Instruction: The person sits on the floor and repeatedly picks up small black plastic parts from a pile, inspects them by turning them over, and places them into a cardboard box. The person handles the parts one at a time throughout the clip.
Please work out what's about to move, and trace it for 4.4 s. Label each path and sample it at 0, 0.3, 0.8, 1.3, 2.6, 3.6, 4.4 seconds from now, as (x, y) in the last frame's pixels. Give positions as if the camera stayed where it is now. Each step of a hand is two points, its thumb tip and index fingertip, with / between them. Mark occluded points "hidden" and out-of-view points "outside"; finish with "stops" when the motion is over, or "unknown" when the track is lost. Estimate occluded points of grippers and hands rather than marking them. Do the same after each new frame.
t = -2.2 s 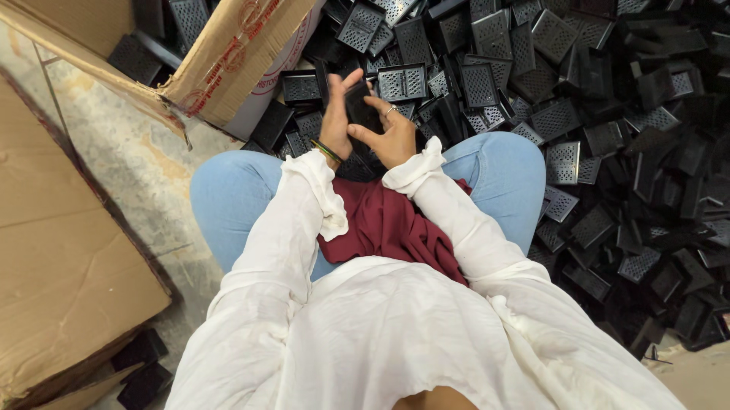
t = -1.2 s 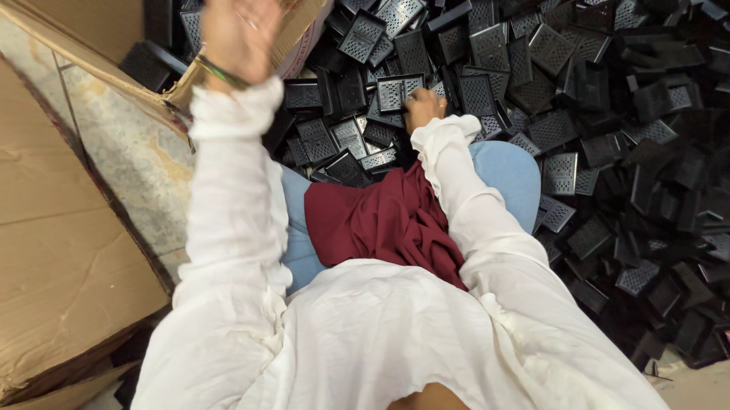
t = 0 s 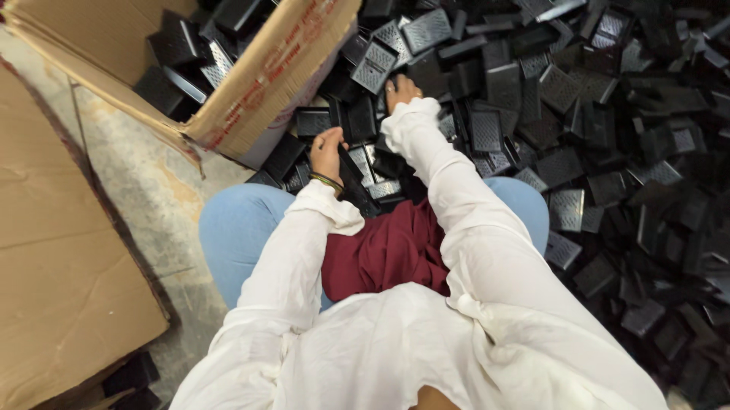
black plastic tray part: (351, 173) (351, 166) (353, 176) (348, 157) hidden hidden hidden
black perforated plastic part: hidden (388, 93) (377, 160) hidden hidden hidden hidden
black perforated plastic case: hidden hidden hidden hidden hidden (363, 173) (357, 141)
left hand: (339, 122)/(339, 121) (342, 119)/(342, 120) (362, 137)/(367, 137) (305, 122)/(352, 121) (253, 22)/(276, 27) (366, 144)/(374, 133) (353, 129)/(358, 129)
right hand: (389, 113)/(387, 80) (399, 119)/(391, 93) (367, 174)/(375, 149) (352, 180)/(360, 153) (428, 129)/(441, 119) (385, 141)/(386, 138) (352, 160)/(375, 124)

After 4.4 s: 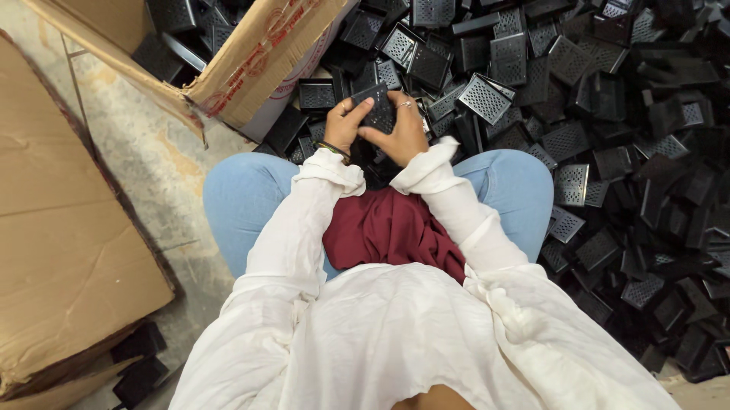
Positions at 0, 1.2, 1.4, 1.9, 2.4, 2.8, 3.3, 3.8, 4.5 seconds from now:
black perforated plastic case: (373, 109) (361, 119) (371, 111) (301, 16) hidden hidden hidden hidden hidden
black plastic tray part: hidden hidden hidden hidden hidden hidden (371, 143) (356, 126) (364, 120)
black perforated plastic part: hidden hidden hidden hidden hidden (456, 110) (431, 100) (370, 130) (372, 127)
left hand: (369, 97)/(373, 98) (350, 88)/(360, 77) (345, 79)/(356, 98) outside/(272, 20) (383, 119)/(356, 101) (363, 138)/(340, 100) (361, 121)/(348, 132) (310, 92)/(354, 87) (368, 101)/(367, 87)
right hand: (367, 128)/(392, 91) (384, 127)/(380, 120) (395, 122)/(395, 114) (440, 102)/(445, 87) (470, 91)/(477, 76) (445, 117)/(470, 100) (414, 132)/(427, 106) (367, 149)/(372, 121) (369, 145)/(375, 122)

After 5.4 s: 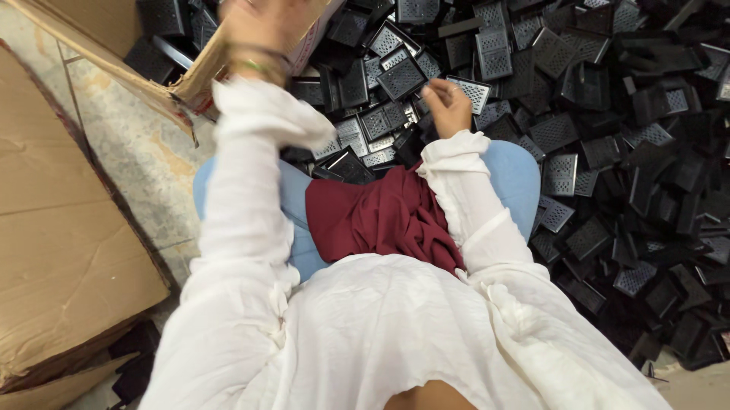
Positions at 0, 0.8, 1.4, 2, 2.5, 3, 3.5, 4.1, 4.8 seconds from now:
black plastic tray part: (306, 92) (302, 89) (347, 116) (346, 122) (337, 118) (341, 115) (342, 116) (337, 113) (381, 120)
black perforated plastic part: hidden (403, 78) (364, 98) (350, 117) (359, 101) (349, 118) (347, 118) (341, 116) (380, 121)
left hand: outside (344, 82)/(317, 61) (332, 98)/(348, 96) (333, 96)/(344, 93) (297, 88)/(340, 82) (299, 88)/(338, 81) (300, 87)/(338, 82) (330, 90)/(335, 75) (375, 141)/(372, 125)
right hand: (424, 86)/(430, 74) (412, 91)/(406, 75) (365, 122)/(365, 107) (359, 143)/(351, 109) (354, 124)/(365, 105) (339, 138)/(348, 114) (339, 142)/(346, 117) (345, 133)/(348, 110) (394, 99)/(391, 90)

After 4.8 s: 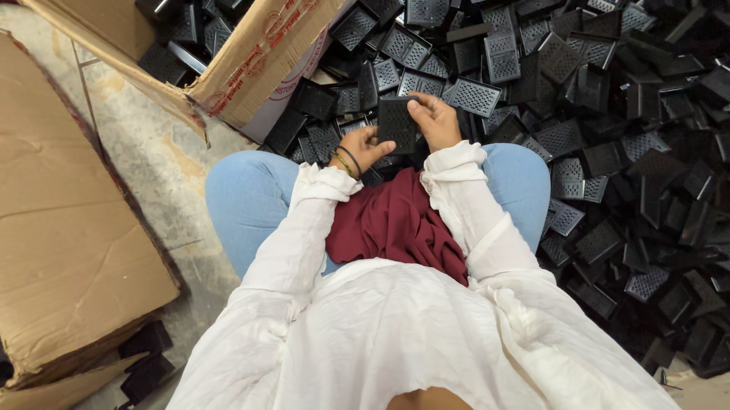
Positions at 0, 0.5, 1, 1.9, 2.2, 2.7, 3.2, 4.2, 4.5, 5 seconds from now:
black plastic tray part: hidden hidden (358, 106) (359, 145) (360, 132) (354, 111) (355, 110) (366, 102) (383, 71) hidden
black perforated plastic part: hidden hidden hidden (427, 88) (372, 122) (366, 114) (367, 114) (368, 102) (385, 71) hidden
left hand: (391, 145)/(388, 130) outside (384, 100)/(366, 89) (374, 90)/(377, 97) (365, 87)/(376, 98) (314, 79)/(358, 77) (314, 80)/(358, 78) (343, 75)/(372, 85) (380, 103)/(377, 95) (340, 70)/(345, 72)
right hand: (411, 104)/(408, 95) (402, 116)/(402, 106) (364, 127)/(363, 123) (418, 101)/(443, 63) (364, 134)/(370, 109) (357, 135)/(366, 105) (359, 133)/(367, 105) (392, 110)/(389, 100) (416, 90)/(415, 81) (375, 124)/(382, 116)

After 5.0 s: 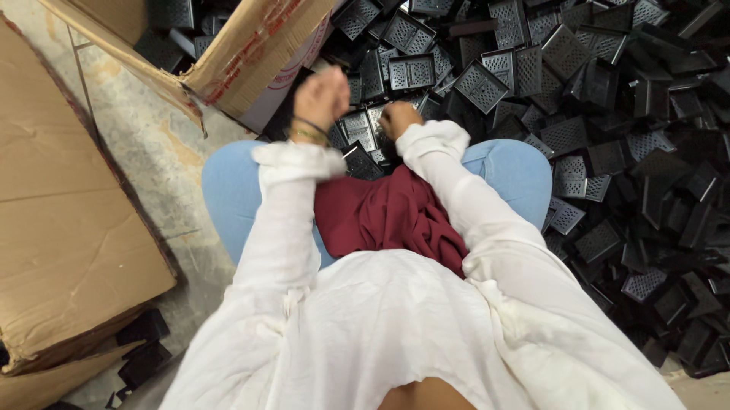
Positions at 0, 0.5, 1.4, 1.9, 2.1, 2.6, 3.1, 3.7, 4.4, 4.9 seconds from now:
black plastic tray part: hidden hidden (360, 119) (349, 111) (344, 109) (349, 136) (347, 102) (350, 97) hidden hidden
black perforated plastic part: hidden hidden hidden hidden hidden (375, 104) (359, 105) (353, 96) hidden hidden
left hand: (338, 67)/(343, 69) (356, 73)/(353, 72) (362, 87)/(360, 92) (351, 75)/(343, 65) (339, 91)/(335, 63) (370, 82)/(361, 95) (302, 57)/(350, 62) (341, 64)/(350, 51) outside (358, 83)/(363, 88)
right hand: (373, 121)/(380, 113) (380, 137)/(380, 122) (369, 140)/(373, 125) (377, 108)/(380, 102) (457, 133)/(473, 120) (379, 106)/(392, 79) (352, 124)/(362, 98) (367, 106)/(369, 89) (428, 101)/(456, 76) (447, 64)/(451, 58)

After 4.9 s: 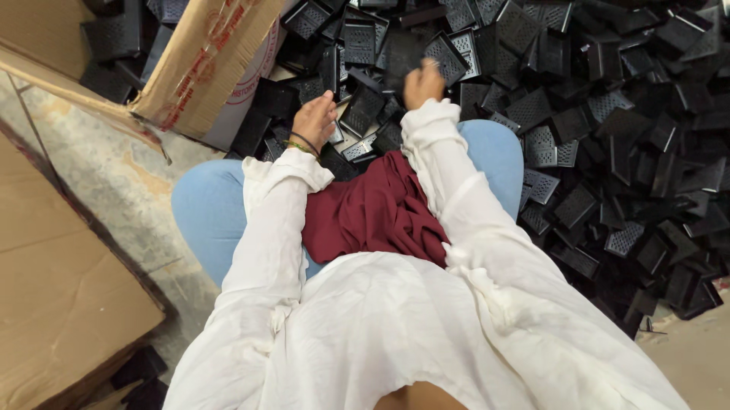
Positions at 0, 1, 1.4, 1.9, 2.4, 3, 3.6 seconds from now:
left hand: (328, 87)/(334, 91) (325, 88)/(326, 84) (326, 88)/(325, 86) (328, 83)/(326, 83) (330, 85)/(328, 83) (328, 86)/(322, 85) (353, 87)/(360, 92)
right hand: (413, 57)/(415, 50) (447, 114)/(454, 118) (430, 118)/(440, 116) (401, 46)/(407, 35) (521, 180)/(523, 175) (489, 118)/(495, 113) (391, 69)/(387, 59)

